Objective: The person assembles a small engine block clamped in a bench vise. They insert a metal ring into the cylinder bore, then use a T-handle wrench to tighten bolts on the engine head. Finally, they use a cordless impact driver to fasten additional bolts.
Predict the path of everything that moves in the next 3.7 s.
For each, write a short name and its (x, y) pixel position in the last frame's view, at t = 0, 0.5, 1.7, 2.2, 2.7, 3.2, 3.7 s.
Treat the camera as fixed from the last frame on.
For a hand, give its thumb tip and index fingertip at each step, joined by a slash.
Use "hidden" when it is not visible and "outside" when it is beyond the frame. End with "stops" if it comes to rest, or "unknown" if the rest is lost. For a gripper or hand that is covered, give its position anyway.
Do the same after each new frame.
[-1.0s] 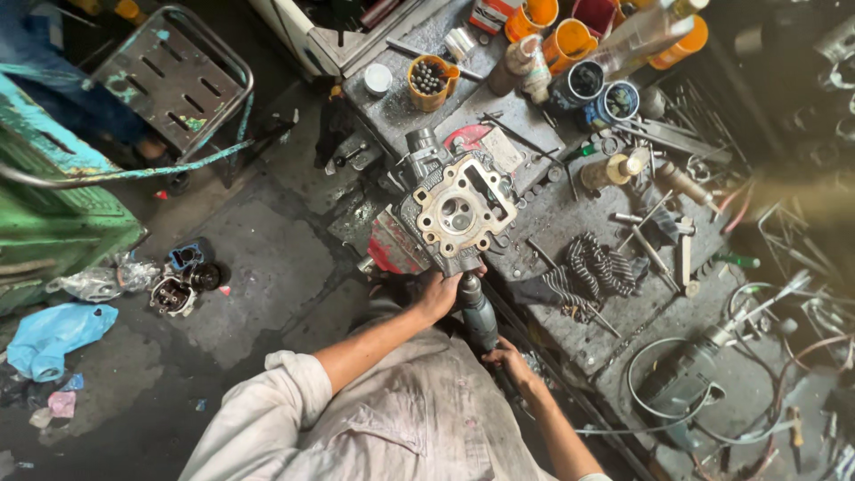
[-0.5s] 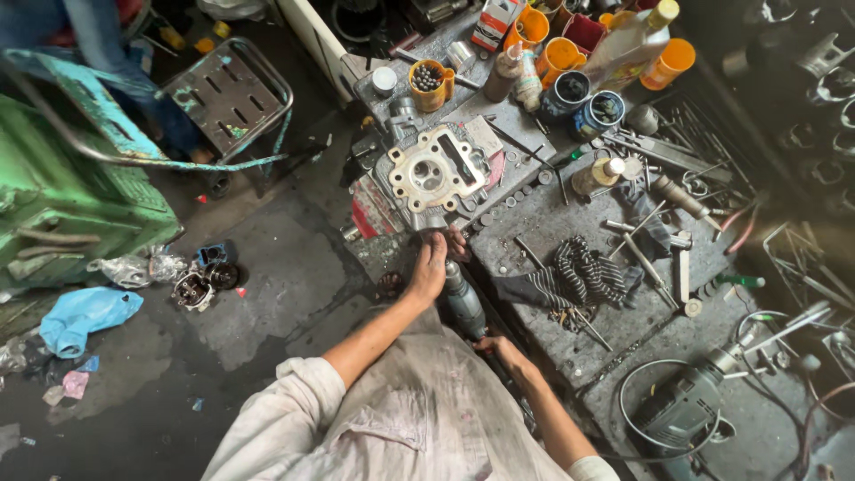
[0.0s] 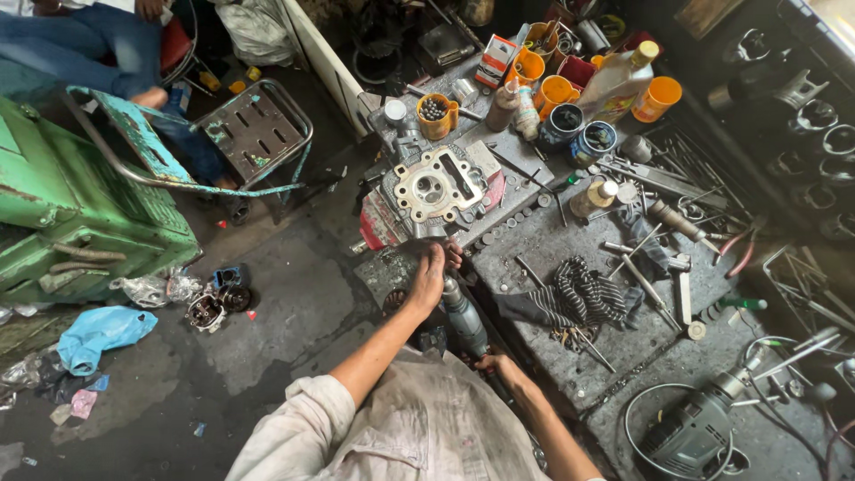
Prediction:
right hand: (471, 360)/(458, 354) (472, 358)/(476, 361) (471, 354)/(475, 364) (471, 353)/(473, 360) (475, 356)/(474, 364) stops

